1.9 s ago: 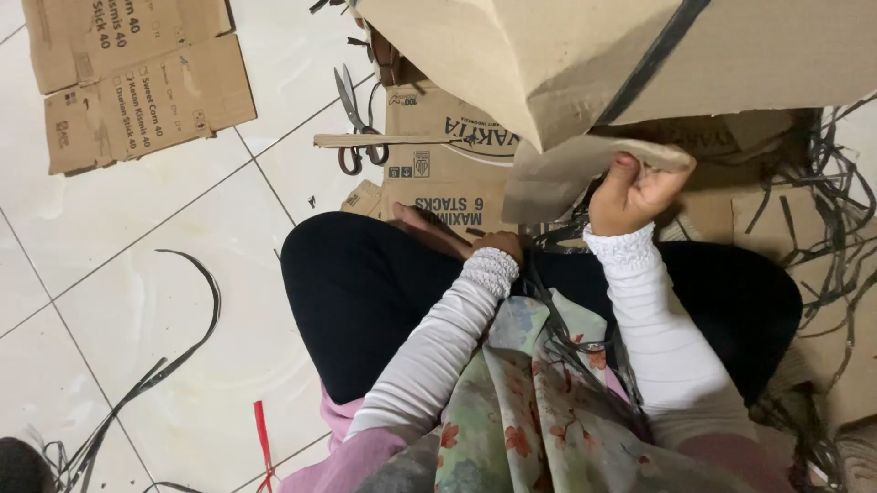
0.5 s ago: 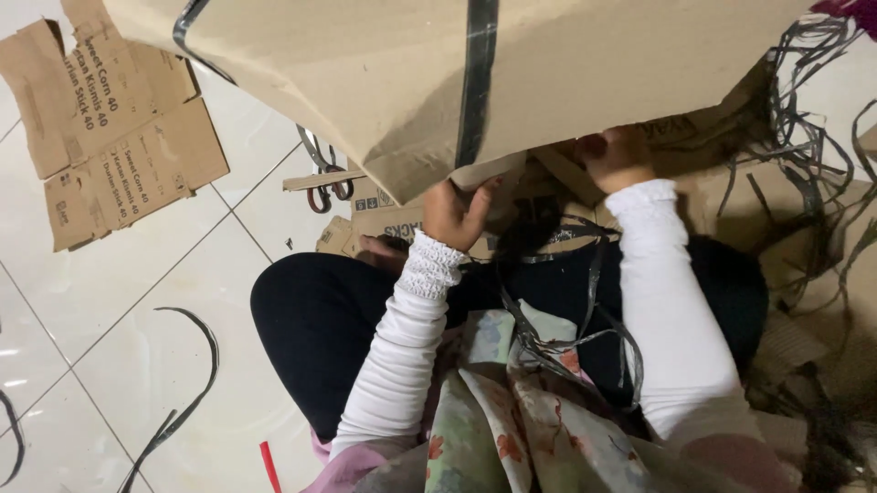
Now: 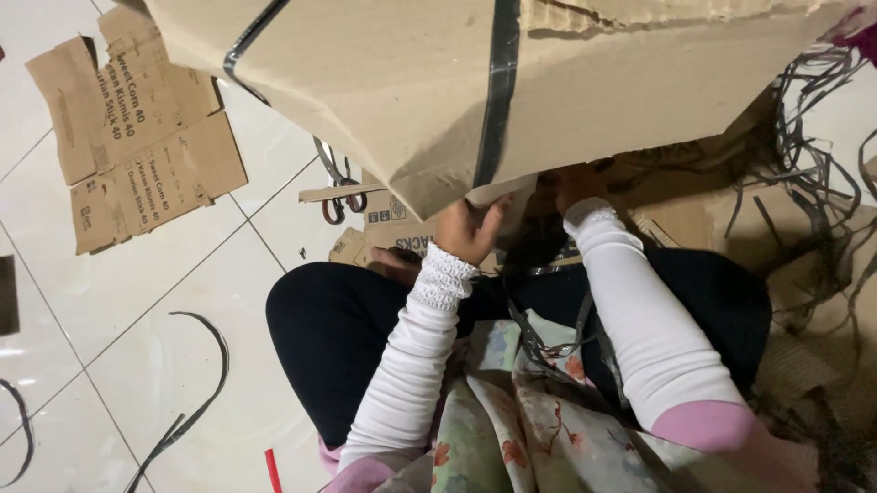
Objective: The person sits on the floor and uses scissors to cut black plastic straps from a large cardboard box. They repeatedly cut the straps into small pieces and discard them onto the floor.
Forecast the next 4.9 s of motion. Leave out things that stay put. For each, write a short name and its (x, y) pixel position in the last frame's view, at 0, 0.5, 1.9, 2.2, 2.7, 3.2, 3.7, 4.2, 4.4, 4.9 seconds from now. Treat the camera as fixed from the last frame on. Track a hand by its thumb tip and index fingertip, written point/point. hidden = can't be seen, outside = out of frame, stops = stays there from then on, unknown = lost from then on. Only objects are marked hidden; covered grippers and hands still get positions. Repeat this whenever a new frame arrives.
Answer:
tangled bunch of black plastic straps: (809, 144) (809, 144) (809, 144) (809, 144) (809, 144) (809, 144) (784, 146) (718, 190) (712, 197) (693, 206)
left hand: (511, 189)/(489, 196) (504, 194)/(485, 173) (564, 282)/(573, 248) (607, 273)/(623, 234) (651, 259)/(719, 213) (720, 208)/(766, 160) (730, 214)/(753, 168) (701, 229)/(695, 191) (675, 224)/(686, 192) (666, 232)/(629, 184)
right hand: (558, 186)/(554, 181) (644, 178)/(631, 181) (658, 207)/(650, 207) (632, 217)/(633, 223) (671, 221)/(675, 202) (743, 156)/(847, 145) (761, 172)/(772, 166) (722, 193)/(722, 194) (731, 196)/(734, 190) (702, 215)/(707, 212)

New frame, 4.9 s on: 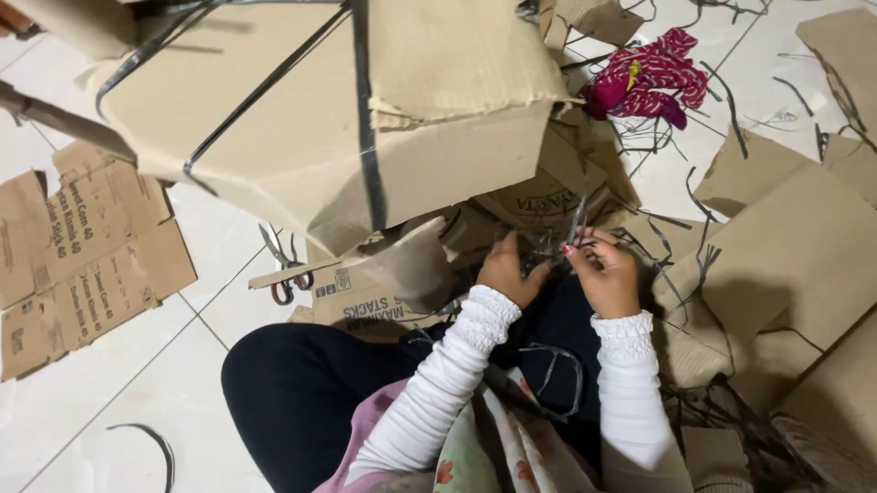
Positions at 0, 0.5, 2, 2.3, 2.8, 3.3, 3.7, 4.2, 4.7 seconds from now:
small brown cardboard wrapping sheet: (411, 267) (411, 267) (422, 246) (419, 249) (423, 254) (417, 249) (401, 275) stops
tangled bunch of black plastic straps: (559, 242) (376, 340) stops
black plastic strap piece: (575, 226) (529, 233) (466, 228) (448, 237) (418, 251) (388, 265) (420, 259) (432, 239) (407, 275)
left hand: (547, 266)/(515, 234) (532, 237)/(528, 231) (435, 247)/(396, 260) (427, 256)/(379, 228) (401, 229)/(394, 216) (388, 237)/(385, 242) (411, 253)/(395, 252) (387, 252)/(384, 253) (386, 276)/(377, 280)
right hand: (566, 248)/(569, 245) (538, 264)/(564, 214) (481, 217)/(481, 208) (444, 226)/(434, 211) (441, 204)/(437, 185) (445, 228)/(444, 218) (418, 254)/(416, 258) (487, 220)/(482, 223) (437, 282)/(433, 284)

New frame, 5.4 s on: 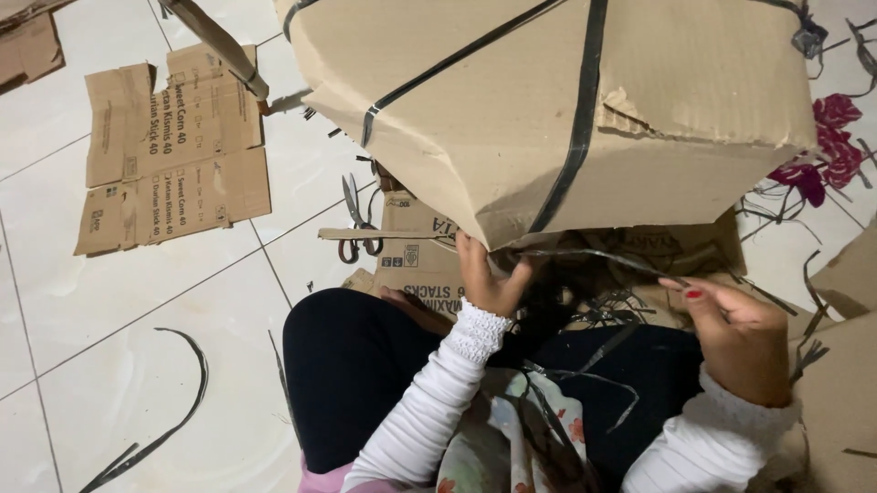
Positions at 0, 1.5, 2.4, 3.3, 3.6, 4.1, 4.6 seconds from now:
small brown cardboard wrapping sheet: (513, 263) (526, 244) (530, 245) (533, 264) (530, 264) (523, 264) (514, 265)
black plastic strap piece: (596, 255) (551, 237) hidden (545, 238) (528, 263) (507, 249) (522, 236)
left hand: (528, 254)/(500, 225) (534, 246)/(504, 242) (498, 203)/(495, 193) (526, 241)/(517, 246) (529, 248)/(525, 259) (527, 245)/(526, 240) (519, 246)/(484, 201)
right hand: (689, 291)/(679, 276) (561, 221)/(556, 210) (566, 204)/(563, 183) (565, 238)/(569, 236) (531, 267)/(530, 277) (543, 242)/(538, 247) (542, 249)/(535, 246)

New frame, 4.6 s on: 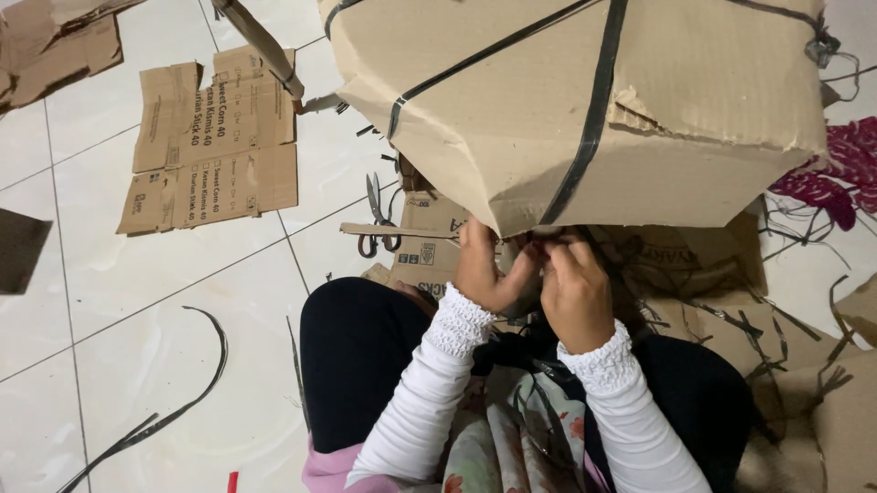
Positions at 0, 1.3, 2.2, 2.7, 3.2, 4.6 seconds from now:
left hand: (528, 248)/(497, 202) (514, 252)/(516, 262) (507, 252)/(516, 271) (533, 262)/(533, 256) (505, 242)/(505, 235) (527, 254)/(497, 222)
right hand: (551, 252)/(544, 250) (527, 260)/(525, 274) (563, 250)/(568, 254) (532, 270)/(543, 266) (557, 248)/(553, 250) (541, 258)/(544, 247)

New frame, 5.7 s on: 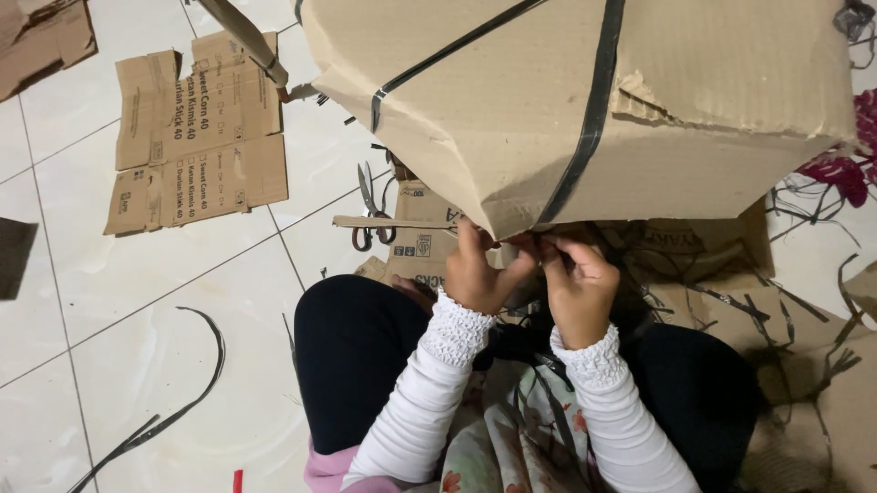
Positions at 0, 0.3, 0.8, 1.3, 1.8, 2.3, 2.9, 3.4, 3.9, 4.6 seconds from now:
black plastic strap piece: hidden hidden hidden hidden hidden (564, 298) (526, 277) (555, 247) (523, 243) (519, 278)
left hand: (528, 246)/(490, 228) (527, 246)/(494, 237) (508, 234)/(485, 214) (541, 319)/(537, 312) (536, 331)/(543, 324) (541, 318)/(537, 293) (476, 269)/(490, 276) (479, 267)/(479, 250) (494, 241)/(493, 237) (496, 288)/(489, 287)
right hand: (538, 245)/(542, 238) (548, 249)/(543, 245) (554, 241)/(557, 242) (646, 285)/(649, 286) (563, 275)/(564, 279) (586, 293)/(586, 286) (585, 282)/(583, 274) (633, 252)/(644, 248) (544, 240)/(550, 230) (549, 272)/(554, 264)

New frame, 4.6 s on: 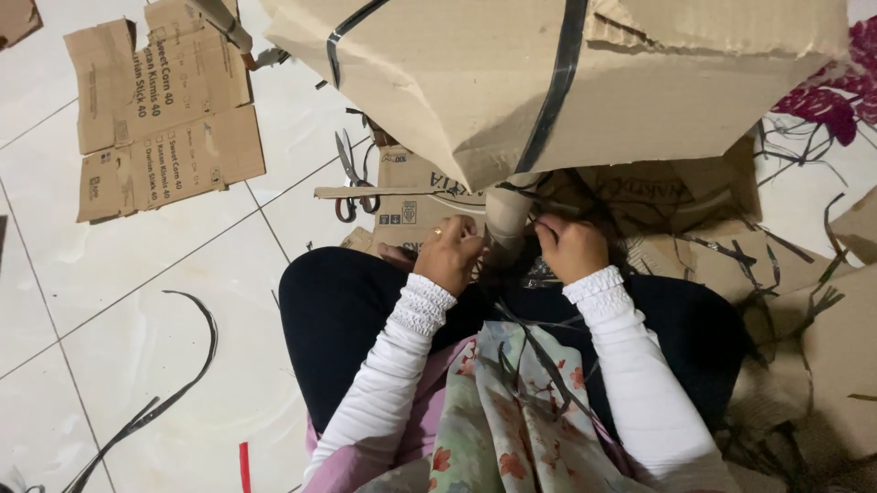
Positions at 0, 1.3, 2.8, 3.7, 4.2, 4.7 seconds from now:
black plastic strap piece: (507, 237) (502, 238) (498, 235) (488, 233) (498, 240) (510, 239)
left hand: (484, 248)/(477, 247) (506, 236)/(496, 234) (495, 246)/(489, 242) (488, 241)/(476, 228) (500, 251)/(481, 235) (495, 242)/(497, 250)
right hand: (538, 228)/(543, 221) (503, 241)/(503, 240) (502, 241)/(501, 242) (498, 243)/(493, 242) (511, 247)/(505, 244) (529, 231)/(543, 235)

